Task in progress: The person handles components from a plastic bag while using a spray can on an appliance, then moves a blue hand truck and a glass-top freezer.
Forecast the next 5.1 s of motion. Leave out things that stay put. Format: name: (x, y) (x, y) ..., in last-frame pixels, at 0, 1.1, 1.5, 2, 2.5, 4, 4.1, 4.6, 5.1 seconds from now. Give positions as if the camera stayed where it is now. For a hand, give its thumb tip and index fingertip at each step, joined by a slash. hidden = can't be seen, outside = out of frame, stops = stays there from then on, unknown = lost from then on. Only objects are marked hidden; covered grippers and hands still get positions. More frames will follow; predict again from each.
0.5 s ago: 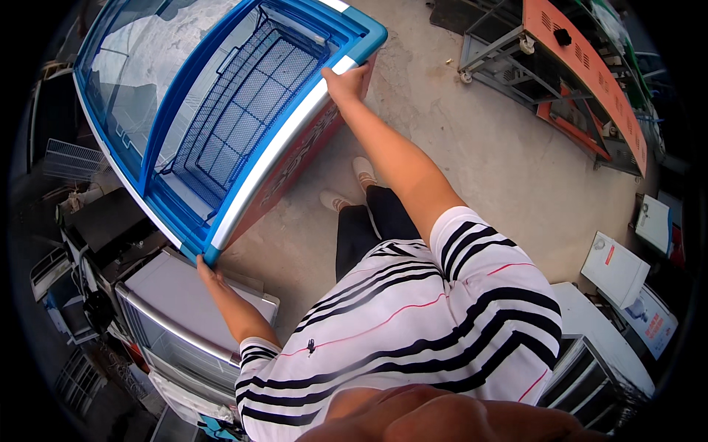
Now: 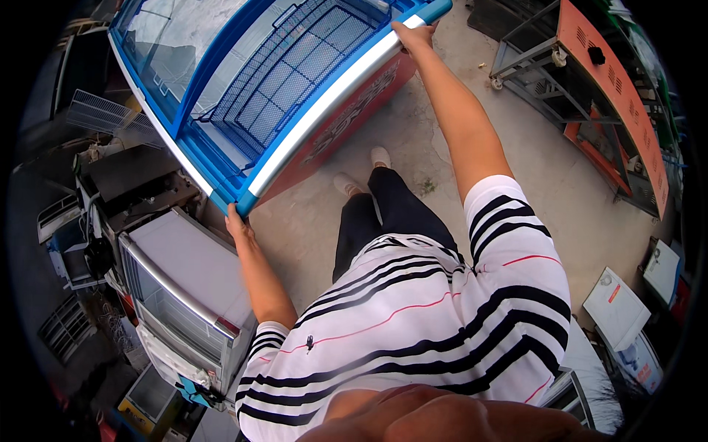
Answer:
blue glass-top freezer: (260, 77) (273, 93) (234, 126) (227, 202) (224, 164) (201, 151) (190, 157) (160, 171) (145, 170)
left hand: (231, 204)/(232, 203) (268, 238)/(268, 234) (255, 238)/(247, 236) (248, 254)/(243, 254) (232, 250)/(228, 247) (190, 228)/(188, 228) (184, 226)/(183, 226) (163, 229)/(163, 228) (149, 226)/(150, 225)
right hand: (391, 25)/(429, 28) (436, 74)/(465, 76) (429, 58)/(430, 55) (424, 178)/(422, 142) (433, 142)/(441, 135) (385, 212)/(406, 206) (379, 211)/(399, 206) (347, 245)/(368, 229) (329, 264)/(355, 250)

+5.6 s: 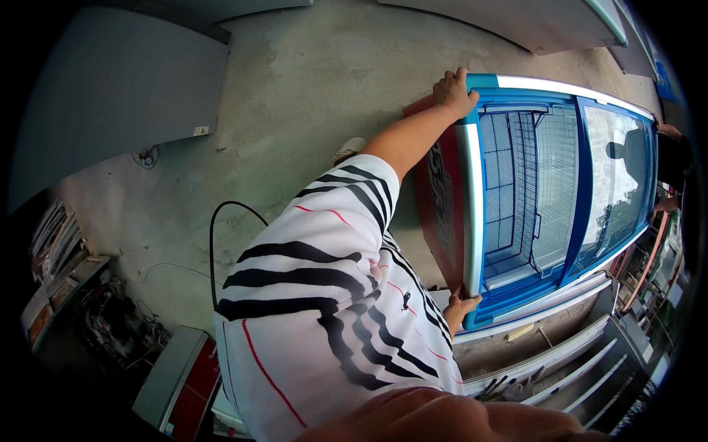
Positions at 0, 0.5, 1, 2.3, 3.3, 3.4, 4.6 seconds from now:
blue glass-top freezer: (548, 193) (553, 172) (552, 172) (516, 190) (531, 188) (540, 187) (514, 174)
left hand: (472, 92)/(461, 73) (479, 83)/(468, 64) (477, 79)/(463, 62) (493, 76)/(480, 55) (483, 67)/(474, 53) (484, 65)/(473, 53) (437, 8)/(420, 2)
right hand: (471, 290)/(473, 287) (463, 280)/(476, 285) (472, 278)/(478, 277) (480, 289)/(467, 289) (488, 280)/(469, 288) (492, 276)/(473, 284) (459, 275)/(428, 303)

